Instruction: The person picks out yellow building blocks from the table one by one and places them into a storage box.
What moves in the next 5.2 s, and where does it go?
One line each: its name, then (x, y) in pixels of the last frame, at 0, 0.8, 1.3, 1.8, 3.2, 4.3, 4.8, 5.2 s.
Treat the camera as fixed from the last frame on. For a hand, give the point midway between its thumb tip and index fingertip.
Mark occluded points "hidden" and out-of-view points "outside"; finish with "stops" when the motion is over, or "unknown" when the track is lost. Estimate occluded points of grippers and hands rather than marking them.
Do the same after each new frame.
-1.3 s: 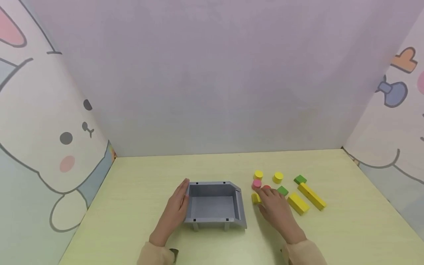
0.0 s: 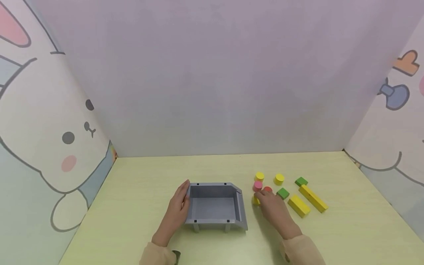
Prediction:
small yellow square block: (256, 199) (258, 199) (254, 196) (247, 195) (227, 207) (225, 214) stops
right hand: (261, 198) (262, 195) (259, 195) (252, 195) (233, 208) (231, 212) stops

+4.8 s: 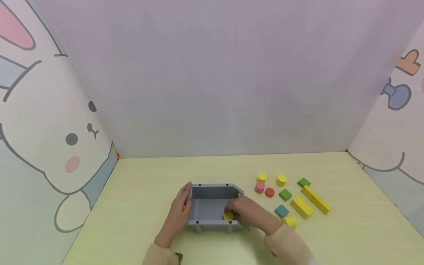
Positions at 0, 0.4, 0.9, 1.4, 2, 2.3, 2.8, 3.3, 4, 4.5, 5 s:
right hand: (233, 214) (232, 213) (232, 213) (232, 212) (238, 205) (245, 202) (260, 205) (276, 211) (288, 220) stops

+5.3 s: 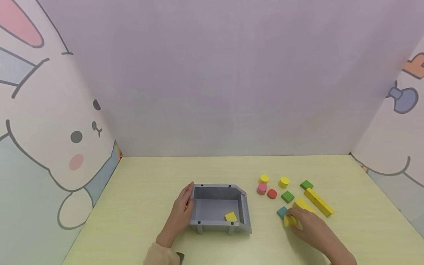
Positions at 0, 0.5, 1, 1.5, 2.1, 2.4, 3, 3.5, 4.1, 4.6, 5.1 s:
yellow cylinder block: (290, 221) (285, 215) (276, 209) (266, 205) (253, 199) (246, 199) (236, 200) (233, 202) (232, 206) stops
right hand: (290, 222) (286, 215) (277, 209) (267, 204) (254, 200) (248, 199) (238, 201) (235, 202) (235, 204) stops

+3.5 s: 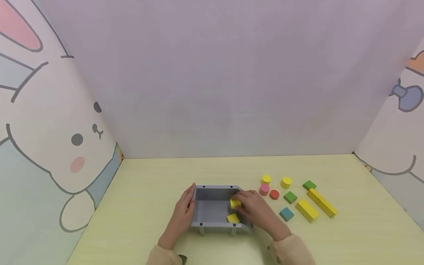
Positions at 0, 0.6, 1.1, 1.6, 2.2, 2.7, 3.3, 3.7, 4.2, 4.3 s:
right hand: (237, 203) (237, 205) (237, 207) (237, 207) (238, 205) (244, 201) (257, 199) (266, 197) (278, 200) (280, 200)

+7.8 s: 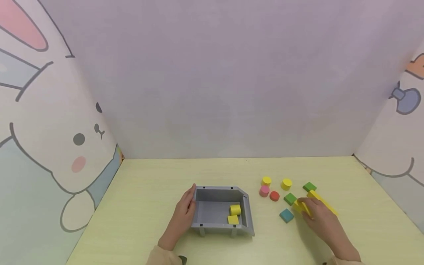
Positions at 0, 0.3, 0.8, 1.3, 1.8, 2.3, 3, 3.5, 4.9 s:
short yellow rectangular block: (303, 208) (298, 207) (292, 205) (280, 204) (273, 202) (265, 202) (253, 202) (242, 204) (222, 204)
right hand: (302, 205) (299, 205) (289, 203) (281, 203) (274, 200) (267, 199) (254, 199) (243, 203) (225, 206)

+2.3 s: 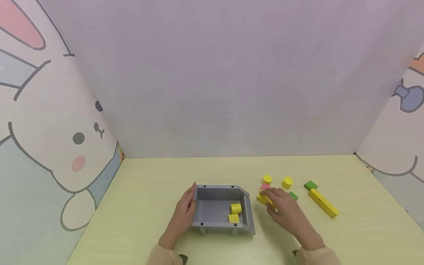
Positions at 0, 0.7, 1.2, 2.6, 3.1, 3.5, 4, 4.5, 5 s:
short yellow rectangular block: (266, 201) (254, 201) (243, 203) (223, 203) (221, 204) (222, 206) stops
right hand: (267, 198) (255, 198) (244, 202) (225, 205) stops

